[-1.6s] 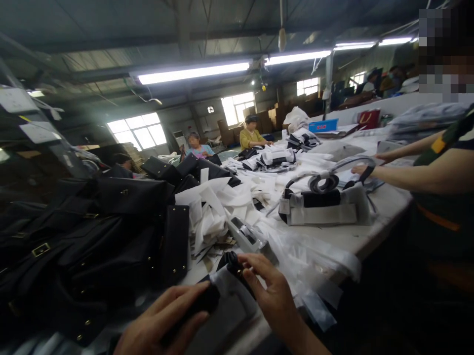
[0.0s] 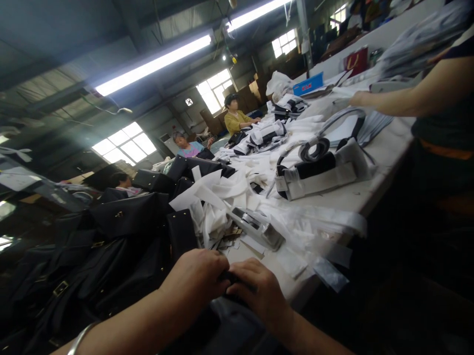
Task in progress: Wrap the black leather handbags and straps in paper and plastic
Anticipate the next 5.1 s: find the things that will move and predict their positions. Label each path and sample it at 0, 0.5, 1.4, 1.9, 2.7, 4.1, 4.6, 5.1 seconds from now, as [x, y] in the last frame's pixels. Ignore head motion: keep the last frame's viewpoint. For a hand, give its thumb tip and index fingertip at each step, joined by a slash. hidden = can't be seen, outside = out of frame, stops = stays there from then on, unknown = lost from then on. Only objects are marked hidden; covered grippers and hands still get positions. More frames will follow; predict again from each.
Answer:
black handbag with strap and white wrapping: [218, 316] [225, 318] [233, 319] [238, 329] [237, 323] [230, 336] [229, 339] [230, 341]
left hand: [222, 280]/[225, 277] [231, 282]/[234, 273] [234, 300]/[238, 287] [229, 302]/[232, 295] [226, 302]/[229, 295] [221, 296]/[211, 295] [220, 300]/[213, 294] [220, 303]/[213, 294]
right hand: [227, 290]/[223, 271] [229, 287]/[229, 272] [237, 302]/[236, 289] [246, 293]/[244, 293] [272, 293]/[261, 280] [228, 299]/[228, 299] [225, 304]/[225, 294] [226, 306]/[226, 299]

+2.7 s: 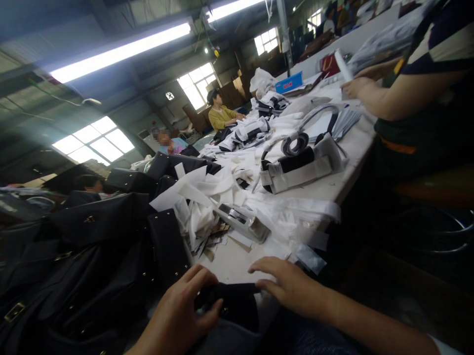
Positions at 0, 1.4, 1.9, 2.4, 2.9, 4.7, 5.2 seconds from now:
black handbag with strap and white wrapping: [226, 318] [218, 331] [218, 335] [219, 336] outside outside outside
left hand: [214, 299]/[217, 291] [209, 294]/[199, 294] [207, 298]/[200, 293] [207, 301]/[200, 293] [179, 329]/[183, 326] outside unknown
right hand: [259, 284]/[248, 272] [216, 295]/[216, 296] [213, 300]/[213, 290] [214, 302]/[214, 296] [207, 349]/[191, 292] outside unknown

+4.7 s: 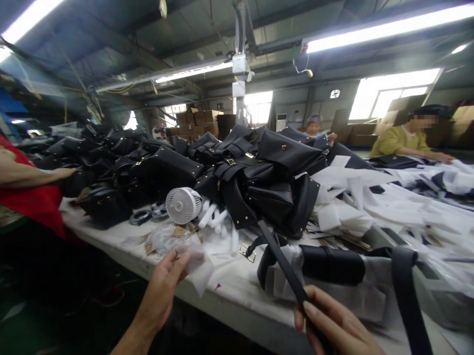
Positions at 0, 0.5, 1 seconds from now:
black handbag with strap and white wrapping: [330, 278] [361, 301] [351, 294]
small clear plastic bag: [194, 262] [226, 260] hidden
left hand: [194, 251]/[197, 252] [220, 232]/[217, 230] [222, 290]/[246, 289]
right hand: [296, 295]/[289, 310] outside/[245, 342] [255, 327]/[250, 328]

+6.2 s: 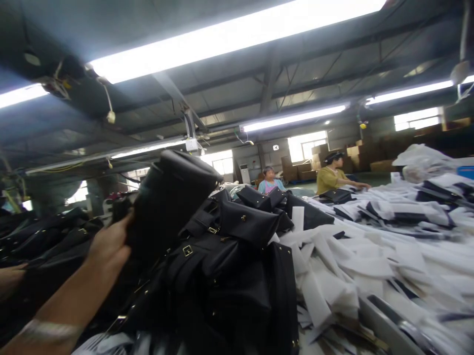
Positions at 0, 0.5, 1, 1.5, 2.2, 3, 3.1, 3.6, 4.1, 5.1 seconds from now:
small white desk fan: [100, 346] [100, 346] outside outside outside outside outside outside stops

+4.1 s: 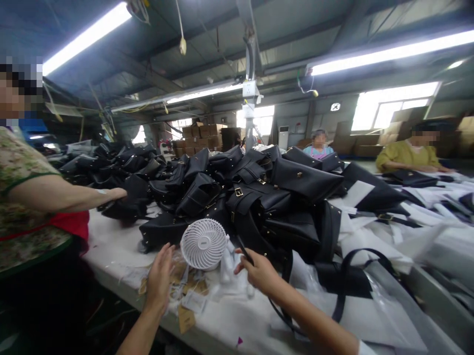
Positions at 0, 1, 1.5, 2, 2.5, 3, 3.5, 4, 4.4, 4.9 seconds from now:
black handbag with strap and white wrapping: [342, 294] [344, 302] [362, 309] [371, 321] [413, 334] outside [406, 329] [437, 342] [416, 341] [430, 348]
left hand: [174, 250]/[173, 245] [279, 256]/[277, 251] [288, 261]/[290, 265] [293, 297]/[291, 283] [292, 292]/[279, 271] [345, 237]/[330, 232] [220, 229]/[231, 230] [282, 245]/[270, 242] [319, 238]/[307, 234] [300, 231]/[290, 225]
right hand: [239, 259]/[234, 254] [363, 267]/[350, 268] unknown

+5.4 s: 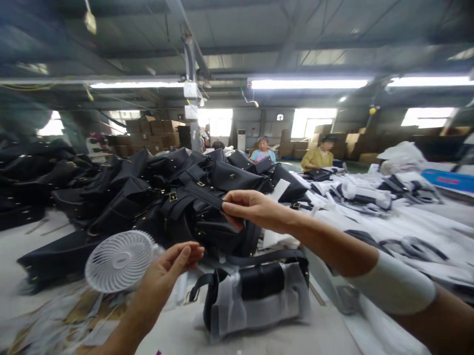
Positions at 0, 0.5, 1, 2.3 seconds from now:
black handbag with strap and white wrapping: [256, 294] [257, 297] [259, 300] [249, 276]
left hand: [192, 247]/[198, 246] [196, 305]/[199, 296] [182, 272]/[178, 256] [236, 259]/[235, 248]
right hand: [218, 206]/[227, 217] [230, 189]/[232, 199] [227, 248]/[232, 261] [234, 216]/[219, 223]

